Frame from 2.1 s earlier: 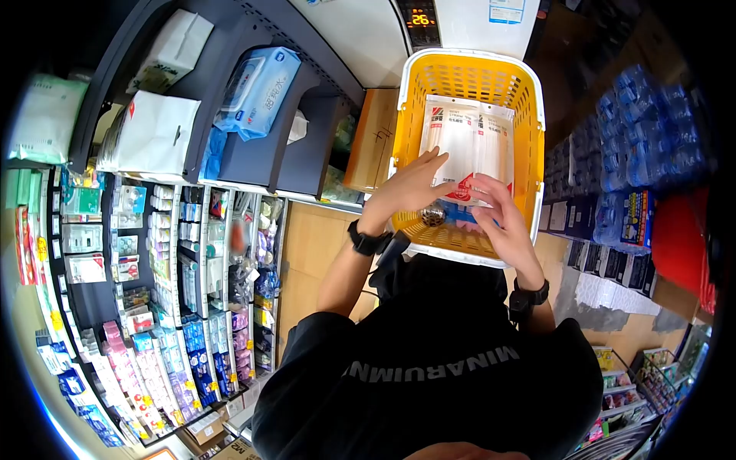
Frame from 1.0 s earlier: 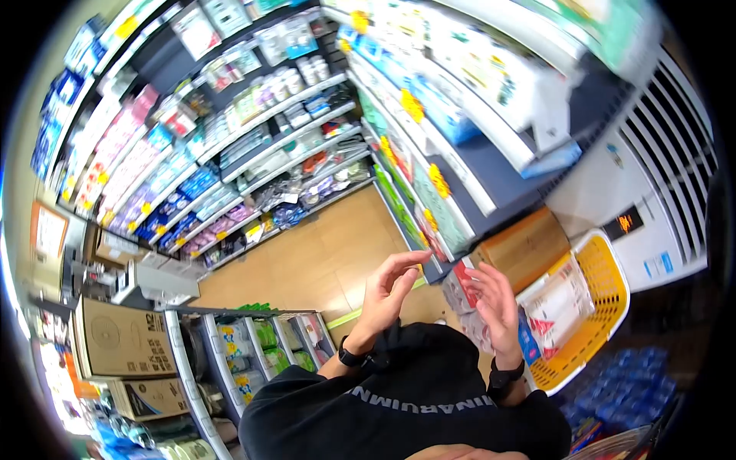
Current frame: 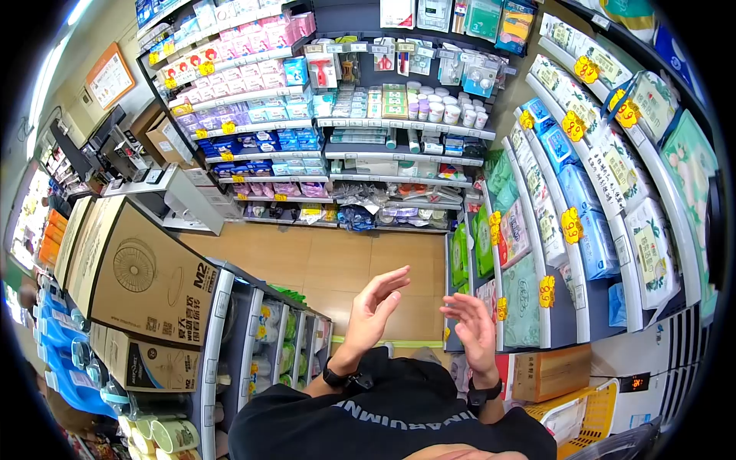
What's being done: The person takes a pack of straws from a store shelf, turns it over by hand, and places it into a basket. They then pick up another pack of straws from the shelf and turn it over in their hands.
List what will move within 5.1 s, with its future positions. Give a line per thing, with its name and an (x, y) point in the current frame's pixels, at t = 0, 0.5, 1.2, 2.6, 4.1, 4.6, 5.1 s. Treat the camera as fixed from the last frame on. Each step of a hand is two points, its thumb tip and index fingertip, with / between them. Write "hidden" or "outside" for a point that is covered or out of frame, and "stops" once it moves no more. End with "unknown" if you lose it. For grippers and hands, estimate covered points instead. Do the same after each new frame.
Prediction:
left hand: (398, 296)/(403, 272) (373, 272)/(376, 251) (371, 173)/(374, 161) (379, 40)/(378, 32) (385, 10)/(385, 11) stops
right hand: (457, 325)/(458, 293) (445, 288)/(444, 262) (432, 171)/(431, 157) (420, 49)/(422, 40) (415, 19)/(417, 14) stops

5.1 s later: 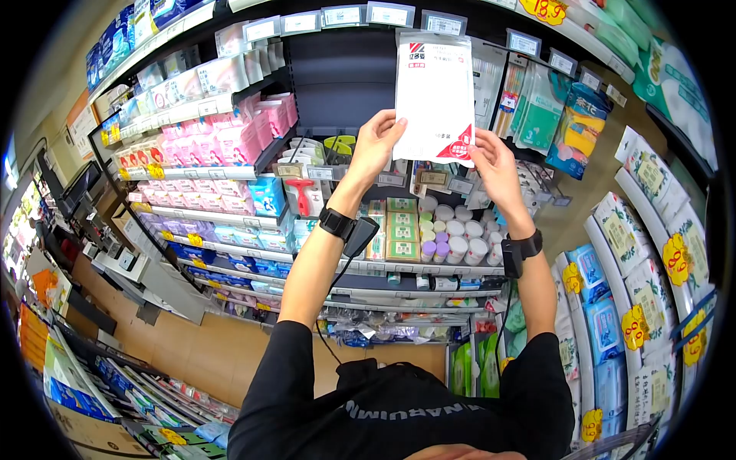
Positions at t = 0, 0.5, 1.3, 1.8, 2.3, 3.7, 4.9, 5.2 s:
white and red pack of straws: (434, 99) (443, 120) (456, 361) (440, 383) (425, 388) (436, 389) (419, 406) (418, 406)
left hand: (406, 122)/(408, 118) (405, 146)/(408, 140) (415, 389)/(412, 362) (389, 392)/(395, 382) (376, 394)/(382, 387) (386, 398)/(391, 390) (409, 424)/(409, 388) (417, 424)/(403, 384)
right hand: (470, 146)/(468, 133) (478, 181)/(478, 162) (477, 392)/(485, 364) (460, 411)/(467, 385) (448, 416)/(456, 390) (454, 418)/(464, 394) (417, 427)/(428, 396) (425, 428)/(430, 403)

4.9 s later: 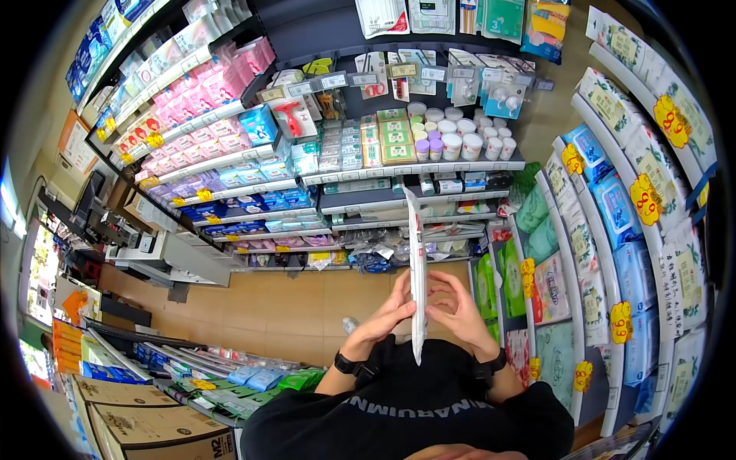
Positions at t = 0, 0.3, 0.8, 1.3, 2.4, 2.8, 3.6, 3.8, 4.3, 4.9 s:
left hand: (414, 303)/(415, 272) (425, 307)/(407, 268) (398, 289)/(396, 268) (395, 286)/(393, 267) (392, 285)/(392, 266) (389, 285)/(391, 267) (392, 283)/(393, 265) (395, 285)/(396, 266) (416, 291)/(416, 278) (422, 295)/(399, 270)
right hand: (426, 310)/(433, 274) (433, 308)/(434, 278) (461, 287)/(461, 273) (462, 289)/(463, 273) (460, 292)/(461, 274) (459, 291)/(459, 274) (457, 292)/(459, 272) (455, 292)/(460, 274) (437, 305)/(442, 287) (449, 299)/(447, 279)

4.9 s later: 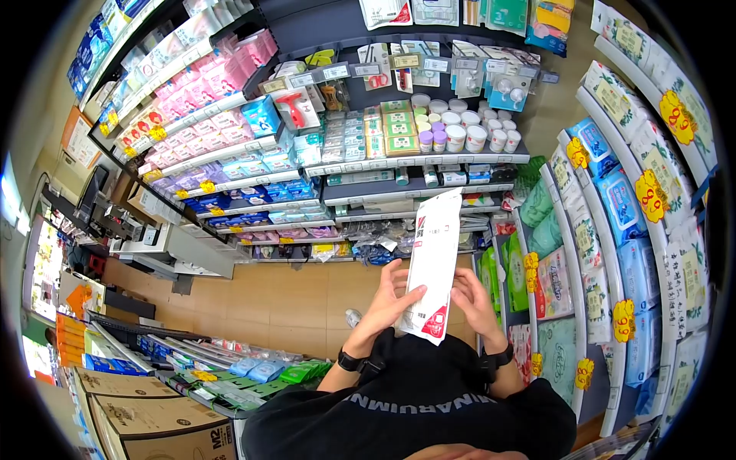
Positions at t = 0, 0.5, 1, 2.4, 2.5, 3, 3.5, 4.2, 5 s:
white and red pack of straws: (432, 266) (427, 267) (438, 277) (434, 432) (427, 439) (428, 453) outside outside outside
left hand: (423, 287)/(400, 262) (400, 283)/(387, 262) (412, 292)/(407, 278) (401, 459)/(398, 444) outside/(390, 451) outside outside outside outside
right hand: (451, 291)/(448, 272) (461, 286)/(457, 273) (473, 299)/(471, 283) outside/(464, 447) outside/(457, 453) outside outside unknown

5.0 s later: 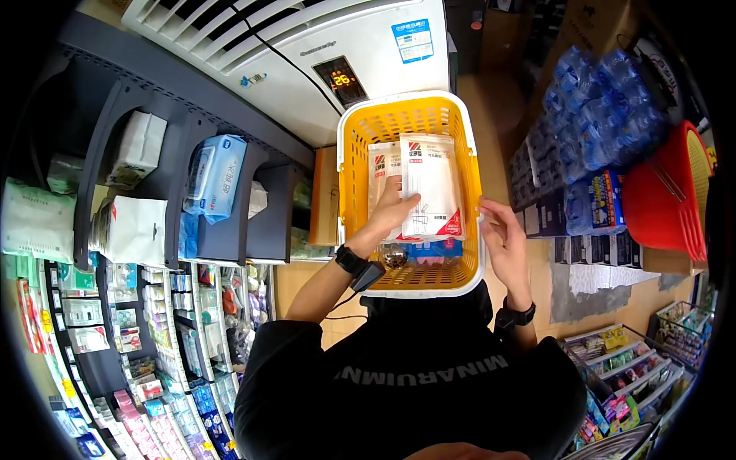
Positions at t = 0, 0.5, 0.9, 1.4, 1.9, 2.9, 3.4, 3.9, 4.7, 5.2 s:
left hand: (419, 195)/(409, 178) (423, 202)/(411, 181) (431, 225)/(411, 186) (433, 220)/(411, 185) (377, 235)/(371, 210) (232, 405)/(224, 393) (233, 426)/(224, 418) (216, 415)/(209, 409) (172, 373)/(169, 370) (172, 376)/(171, 375)
right hand: (485, 224)/(485, 203) (483, 218)/(483, 199) (482, 217)/(482, 197) (478, 221)/(476, 201) (429, 251)/(421, 230) (250, 388)/(236, 378) (238, 414)/(227, 408) (214, 397)/(207, 392) (168, 349)/(166, 346) (160, 350)/(159, 349)

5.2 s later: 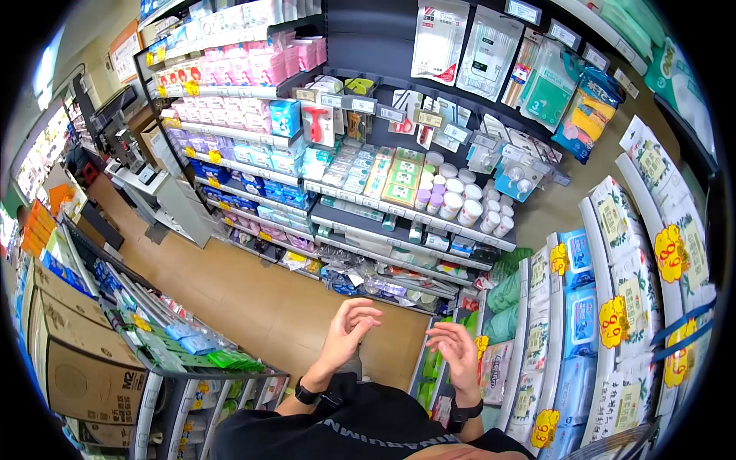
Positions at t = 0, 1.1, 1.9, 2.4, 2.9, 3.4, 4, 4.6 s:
left hand: (371, 320)/(371, 303) (407, 68)/(396, 57) (419, 61)/(406, 59) (412, 59)/(409, 57) (410, 58)/(411, 50) (409, 54)/(411, 46) (407, 60)/(409, 50) (407, 70)/(407, 55)
right hand: (441, 342)/(439, 325) (456, 88)/(469, 77) (438, 82)/(455, 76) (452, 82)/(459, 79) (451, 83)/(452, 76) (454, 77)/(454, 70) (459, 84)/(459, 77) (468, 97)/(466, 85)

